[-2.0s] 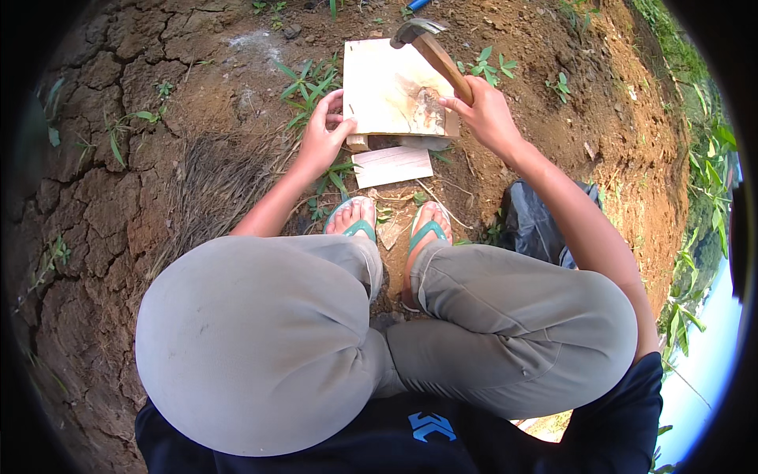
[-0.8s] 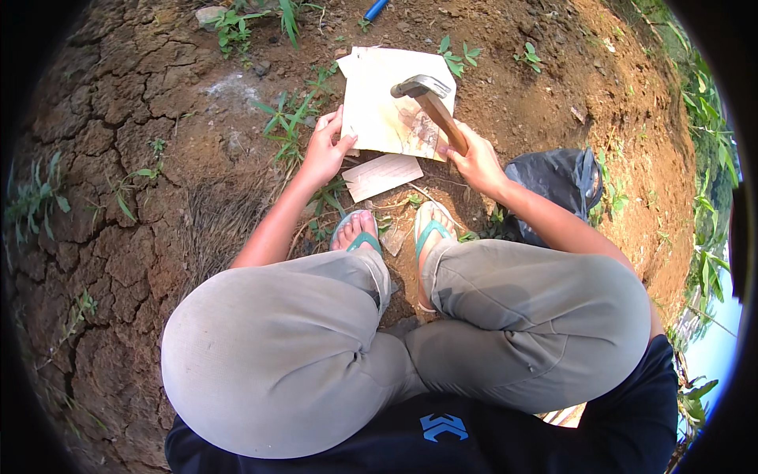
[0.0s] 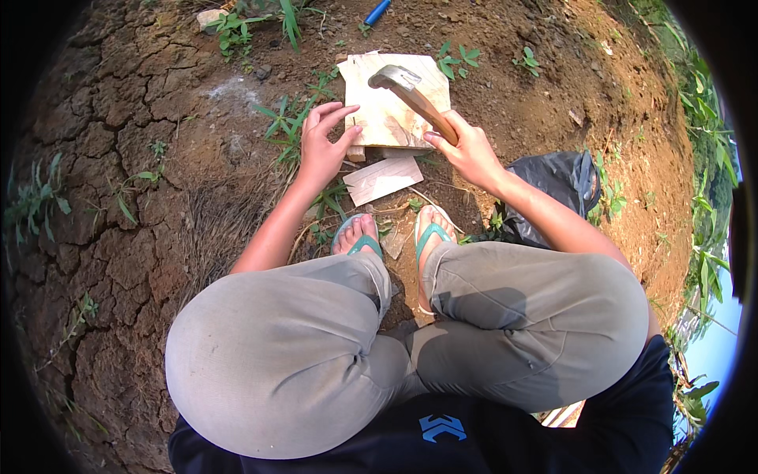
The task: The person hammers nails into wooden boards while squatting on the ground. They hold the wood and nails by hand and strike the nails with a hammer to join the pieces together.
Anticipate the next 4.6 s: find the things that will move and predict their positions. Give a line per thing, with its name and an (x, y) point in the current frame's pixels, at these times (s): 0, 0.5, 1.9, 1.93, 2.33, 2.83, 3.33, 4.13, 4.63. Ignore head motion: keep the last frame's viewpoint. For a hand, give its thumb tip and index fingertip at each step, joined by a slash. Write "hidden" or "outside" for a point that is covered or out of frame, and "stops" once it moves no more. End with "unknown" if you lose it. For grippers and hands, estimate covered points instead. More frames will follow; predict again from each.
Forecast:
claw hammer with wooden handle: (419, 102) (421, 93) (401, 129) (402, 127) (424, 100) (434, 101) (423, 46) (438, 73) (454, 60)
large knotted wooden board with nailed batten: (396, 101) (397, 100) (396, 99) (395, 98) (392, 99) (391, 101) (361, 84) (373, 103) (353, 87)
left hand: (357, 129)/(354, 107) (354, 124)/(356, 118) (361, 132)/(361, 123) (361, 132)/(362, 123) (347, 134)/(350, 110) (348, 111)/(341, 104) (324, 114)/(315, 113) (336, 131)/(321, 126) (273, 110)/(261, 109)
right hand: (430, 137)/(436, 123) (439, 131)/(440, 119) (429, 152)/(438, 139) (429, 151)/(437, 138) (440, 134)/(452, 126) (435, 141)/(449, 130) (423, 93)/(427, 66) (434, 122)/(434, 88) (421, 69)/(432, 54)

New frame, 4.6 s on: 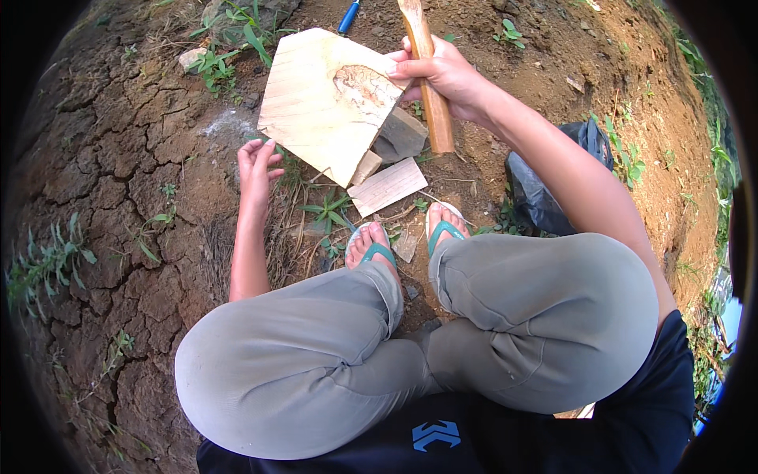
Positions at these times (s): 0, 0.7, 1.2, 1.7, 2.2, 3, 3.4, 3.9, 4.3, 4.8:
claw hammer with wooden handle: (423, 53) (410, 67) (364, 99) (350, 141) (372, 116) (374, 136) (352, 123) (341, 92) (341, 96) (326, 116)
large knotted wooden board with nailed batten: (328, 104) (314, 145) (228, 177) (181, 181) (181, 182) (180, 185) (180, 188) (183, 184) (181, 189) (181, 183)
gray angular stone: (400, 134) (400, 134) (375, 128) (381, 130) (378, 125) (377, 126) (374, 129) (375, 135) (377, 136) (381, 139)
left hand: (264, 138)/(256, 139) (278, 124)/(270, 124) (184, 184)/(183, 187) (143, 205)/(143, 209) stops
right hand: (390, 71)/(400, 52) (396, 122)/(410, 91) (367, 152)/(387, 103) (393, 147)/(366, 129) (394, 160)/(393, 122) (410, 137)/(386, 121) (375, 139)/(371, 115) (356, 139)/(364, 97) (360, 138)/(360, 97) (360, 144)/(350, 112)

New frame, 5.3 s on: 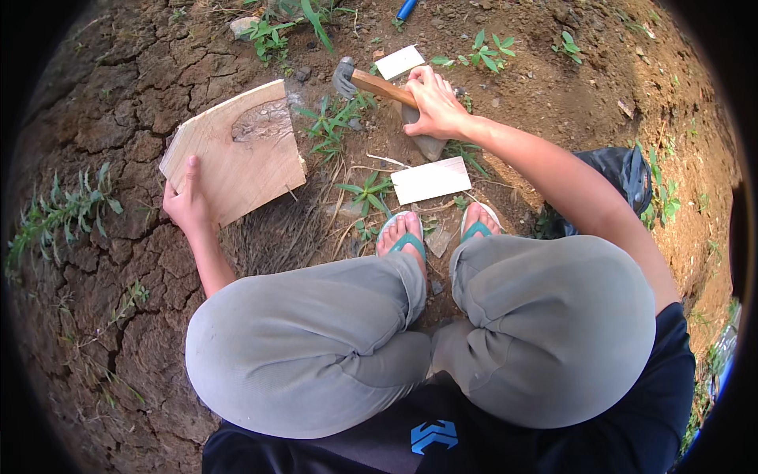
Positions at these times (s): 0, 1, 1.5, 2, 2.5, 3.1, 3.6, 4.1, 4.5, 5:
claw hammer with wooden handle: (386, 89) (383, 99) (426, 59) (509, 77) (527, 131) (519, 139) (518, 131) (524, 130) (511, 128) (519, 127)
large knotted wooden board with nailed batten: (237, 152) (235, 142) (261, 125) (419, 115) (451, 125) (442, 118) (438, 108) (438, 111) (415, 119) (433, 111)
gray angular stone: (428, 130) (437, 131) (444, 145) stops
left hand: (193, 156)/(187, 156) (186, 152)/(181, 153) (212, 122)/(204, 123) (425, 86)/(399, 65) (276, 51)/(289, 68) (399, 129)/(395, 129) (393, 121)/(388, 119) (393, 129)/(390, 126) (365, 145)/(369, 136) (380, 127)/(381, 125)
right hand: (411, 126)/(411, 92) (416, 123)/(411, 93) (427, 86)/(440, 82) (483, 122)/(504, 107) (500, 139)/(513, 138) (497, 150)/(505, 145) (493, 148)/(502, 142) (496, 149)/(507, 143) (479, 159)/(495, 150) (488, 149)/(502, 143)

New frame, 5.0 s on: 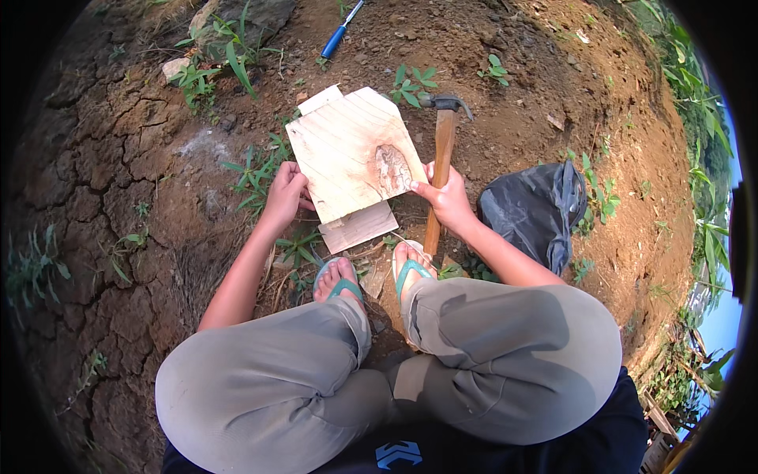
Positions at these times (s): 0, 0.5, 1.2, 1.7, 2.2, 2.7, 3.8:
claw hammer with wooden handle: (442, 160) (420, 167) (445, 156) (444, 156) (445, 153) (414, 160) (404, 180)
large knotted wooden board with nailed batten: (354, 154) (328, 180) (354, 148) (355, 141) (357, 137) stops
left hand: (303, 176)/(305, 173) (276, 189)/(283, 186) (309, 155)/(308, 170) (320, 164)/(310, 160) (327, 160)/(312, 155) (332, 162)/(294, 140) (329, 166)/(297, 145)
right hand: (412, 186)/(426, 178) (385, 210)/(406, 195) (415, 175)/(430, 167) (416, 170)/(429, 163) (418, 159)/(429, 156) (414, 193)/(416, 192) (418, 208)/(419, 197)

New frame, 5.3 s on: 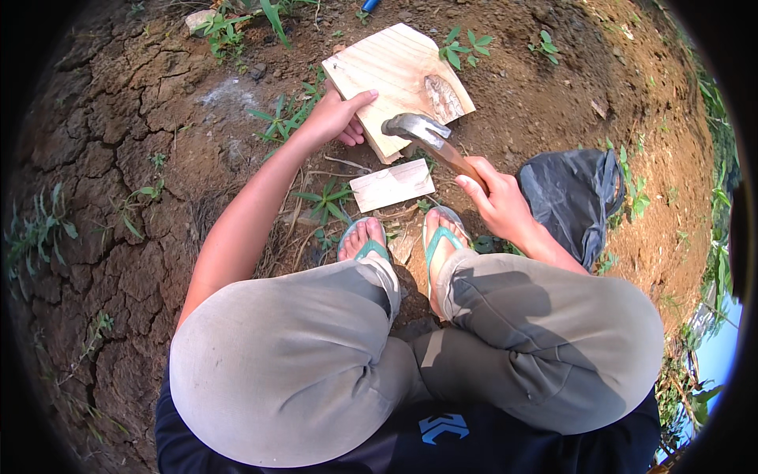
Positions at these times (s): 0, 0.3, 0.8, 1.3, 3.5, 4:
claw hammer with wooden handle: (443, 152) (477, 120) (438, 106) (437, 87) (456, 90) (456, 69)
large knotted wooden board with nailed batten: (398, 89) (394, 89) (395, 79) (394, 73) stops
left hand: (379, 93)/(349, 92) (375, 93)/(343, 87) (369, 87)/(347, 72) (365, 82)/(325, 61) (376, 120)/(378, 87) (383, 142)/(339, 82)
right hand: (461, 178)/(463, 163) (453, 158)/(471, 147) (442, 121)/(449, 102) (438, 114)/(445, 88) (466, 133)/(472, 122) (454, 120)/(466, 100)

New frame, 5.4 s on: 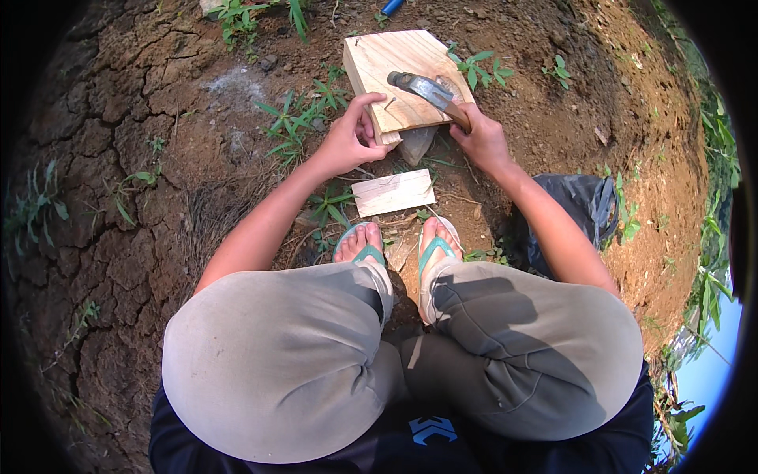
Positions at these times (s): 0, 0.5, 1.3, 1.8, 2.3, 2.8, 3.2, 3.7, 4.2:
claw hammer with wooden handle: (442, 103) (454, 102) (449, 109) (458, 97) (440, 119) (431, 133) (459, 103) (448, 113) (433, 127)
left hand: (387, 149)/(384, 98) (386, 132)/(382, 98) (389, 105)/(391, 99) stops
right hand: (451, 126)/(457, 107) (465, 137)/(472, 132) (464, 142)/(471, 135) (460, 144)/(471, 132) (452, 159)/(461, 145) (450, 164)/(460, 153) (461, 147)/(470, 136) (455, 152)/(465, 141) (453, 160)/(461, 148)

